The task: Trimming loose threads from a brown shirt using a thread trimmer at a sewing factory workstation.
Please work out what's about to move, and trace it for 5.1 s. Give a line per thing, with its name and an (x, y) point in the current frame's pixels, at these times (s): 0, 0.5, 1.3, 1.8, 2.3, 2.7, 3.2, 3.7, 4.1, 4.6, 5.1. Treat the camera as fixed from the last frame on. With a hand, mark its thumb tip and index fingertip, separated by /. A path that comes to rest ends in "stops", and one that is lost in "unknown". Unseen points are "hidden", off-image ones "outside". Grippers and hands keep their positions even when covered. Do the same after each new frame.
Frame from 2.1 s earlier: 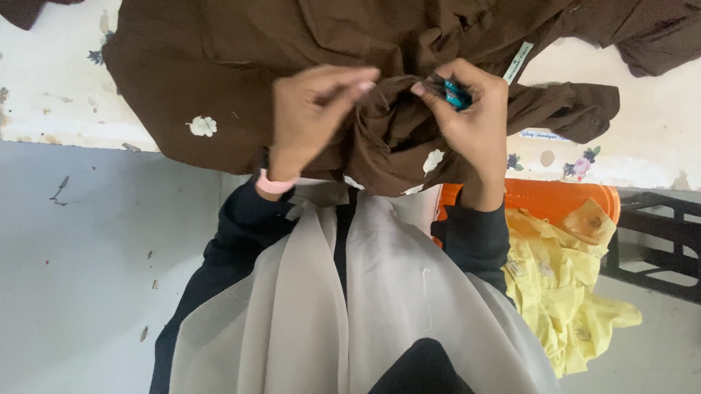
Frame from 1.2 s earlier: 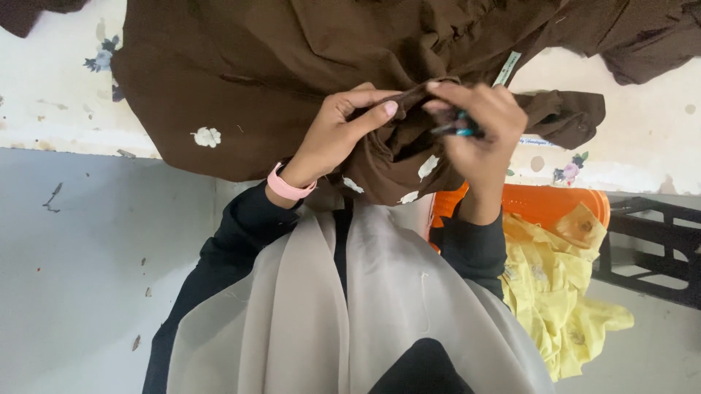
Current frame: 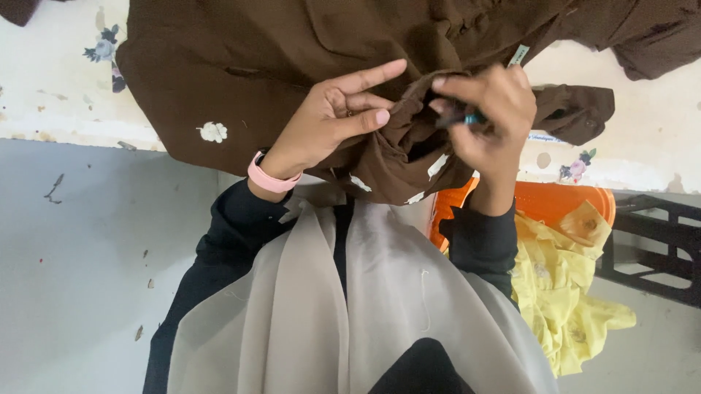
brown shirt with white embroidered flowers: (354, 63) (360, 72) (358, 73) (357, 77) (353, 81) (349, 84) (351, 79) (350, 81) (347, 83) (348, 77) (347, 75)
teal thread trimmer: (464, 117) (460, 109) (456, 132) (461, 149) (480, 155) (481, 151) (446, 139) (429, 143) (424, 139) (517, 78) (495, 137)
left hand: (389, 117)/(399, 64) (387, 113)/(382, 42) (378, 114)/(394, 119) (385, 130)/(389, 132) (386, 142)/(387, 148) (389, 138)/(390, 154) (382, 148)/(391, 158) (383, 151)/(387, 159) (376, 156)/(385, 159) (374, 147)/(378, 159) (371, 155)/(375, 162)
right hand: (447, 96)/(438, 91) (436, 117)/(460, 95) (452, 99)/(452, 102) (413, 150)/(427, 118) (434, 138)/(436, 128) (442, 127)/(442, 125) (417, 143)/(456, 129) (406, 138)/(455, 141) (406, 134)/(462, 154) (468, 76)/(473, 77) (461, 119)/(451, 135)

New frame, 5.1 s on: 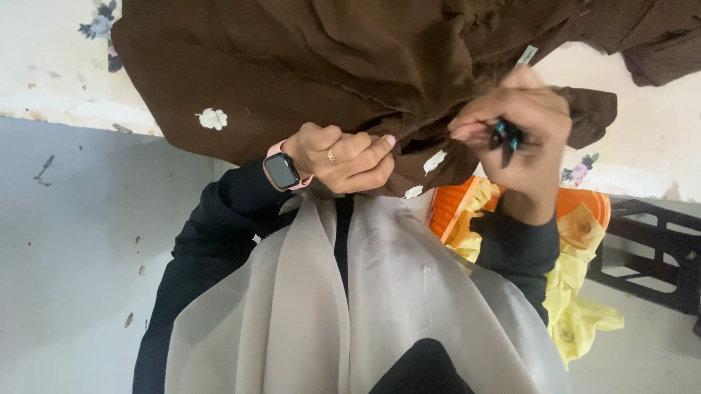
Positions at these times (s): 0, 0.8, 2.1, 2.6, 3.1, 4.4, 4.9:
teal thread trimmer: (505, 137) (441, 130) (476, 112) (480, 124) (458, 133) (464, 129) (555, 34)
left hand: (377, 150)/(381, 157) (384, 164)/(383, 161) (378, 159)/(380, 163) (378, 160)/(384, 165) (376, 165)/(381, 166) unknown
right hand: (471, 117)/(460, 133) (425, 124)/(462, 132) (438, 124)/(440, 89) (437, 123)/(441, 126) (429, 133)/(463, 137) (432, 113)/(436, 132) (523, 1)/(538, 25)

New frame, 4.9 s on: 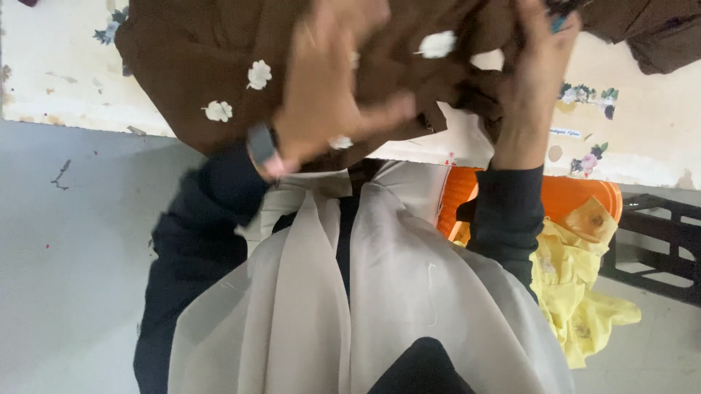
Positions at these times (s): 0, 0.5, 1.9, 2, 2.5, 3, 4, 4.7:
brown shirt with white embroidered flowers: (367, 55) (359, 58) (369, 29) (371, 27) (387, 36) (376, 38) (366, 32) (376, 18)
teal thread trimmer: (558, 23) hidden (580, 71) (559, 60) (456, 64) (449, 59) (419, 88) (429, 84)
left hand: (404, 97)/(365, 6) (313, 148)/(314, 135) (138, 16)/outside (169, 14)/outside (373, 59)/(379, 30) (345, 61)/(339, 29) (374, 94)/(340, 84) (380, 89)/(354, 85)

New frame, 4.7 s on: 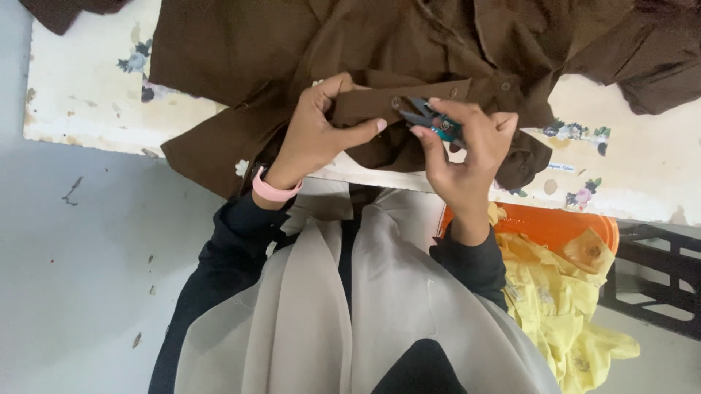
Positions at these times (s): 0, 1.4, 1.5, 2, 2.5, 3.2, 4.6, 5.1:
brown shirt with white embroidered flowers: (383, 60) (386, 61) (386, 63) (388, 65) (386, 70) (398, 74) (399, 76) (392, 77)
teal thread trimmer: (432, 120) (433, 124) (433, 125) (487, 115) (428, 129) (449, 130) (445, 122) (416, 131)
left hand: (385, 123)/(361, 119) (372, 131)/(360, 122) (373, 132)/(360, 122) (370, 138)/(364, 117) (380, 141)/(365, 137) (377, 124)/(345, 128) (387, 122)/(364, 76) (392, 135)/(370, 85)
right hand: (413, 120)/(432, 104) (408, 122)/(430, 110) (410, 120)/(430, 110) (454, 98)/(476, 93) (411, 125)/(424, 115) (429, 131)/(446, 116) (428, 121)/(445, 108) (412, 123)/(414, 124)

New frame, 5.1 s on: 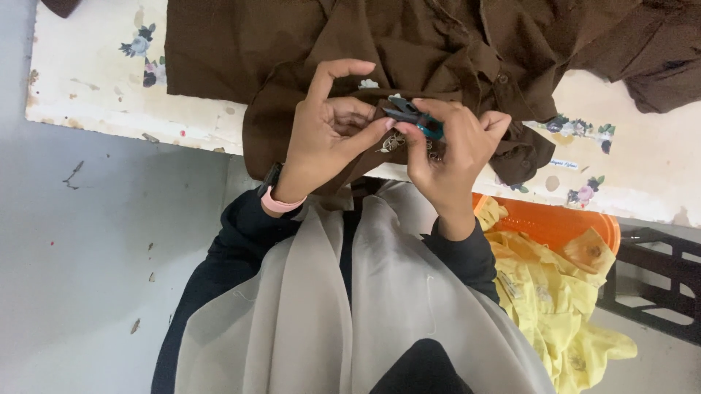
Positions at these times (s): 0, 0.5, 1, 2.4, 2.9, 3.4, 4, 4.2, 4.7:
brown shirt with white embroidered flowers: (394, 63) (398, 67) (400, 64) (446, 66) (447, 78) (448, 77) (450, 73) (451, 70) (453, 67)
teal thread trimmer: (417, 119) (438, 115) (434, 121) (451, 180) (429, 189) (423, 194) (460, 173) (433, 162) (480, 141)
left hand: (392, 123)/(371, 71) (393, 127)/(387, 111) (386, 115)/(404, 80) (327, 71)/(334, 77) (374, 98)/(382, 102) (411, 139)/(393, 101) (410, 136)/(391, 87) (413, 141)/(398, 85) (415, 134)/(392, 72)
right hand: (413, 110)/(415, 112) (401, 105)/(403, 108) (409, 108)/(431, 120) (453, 142)/(442, 146) (434, 146)/(430, 163) (419, 158)/(416, 161) (441, 140)/(436, 140) (417, 133)/(416, 125) (452, 140)/(484, 122)

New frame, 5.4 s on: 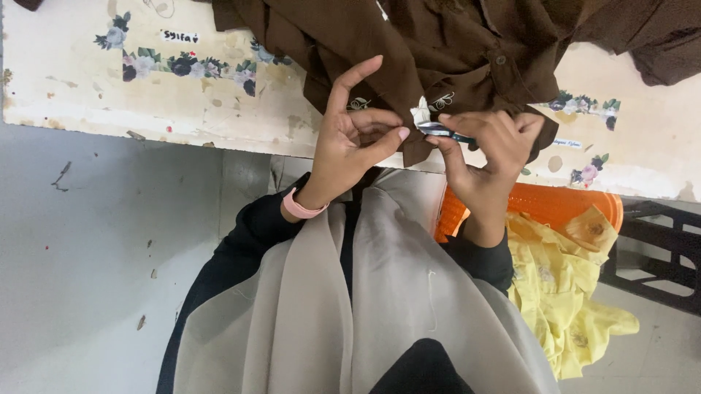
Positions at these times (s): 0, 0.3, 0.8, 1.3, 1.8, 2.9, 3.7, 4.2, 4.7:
brown shirt with white embroidered flowers: (444, 55) (443, 55) (444, 55) (443, 56) (443, 56) (435, 53) (434, 53) (421, 46) (415, 38)
teal thread trimmer: (447, 132) (447, 130) (439, 136) (447, 136) (435, 132) (452, 141) (412, 142) (380, 134) (413, 95)
left hand: (407, 132)/(378, 64) (406, 133)/(378, 63) (406, 137)/(383, 68) (402, 129)/(366, 57) (405, 134)/(367, 58) (308, 62)/(257, 18) (346, 102)/(285, 41) (357, 122)/(303, 74) (353, 115)/(379, 98)
right hand: (432, 125)/(442, 127) (424, 128)/(434, 123) (413, 142)/(424, 121) (429, 143)/(441, 121) (428, 121)/(432, 130) (435, 130)/(430, 135) (382, 118)/(386, 104) (359, 108)/(359, 120) (432, 81)/(406, 67)

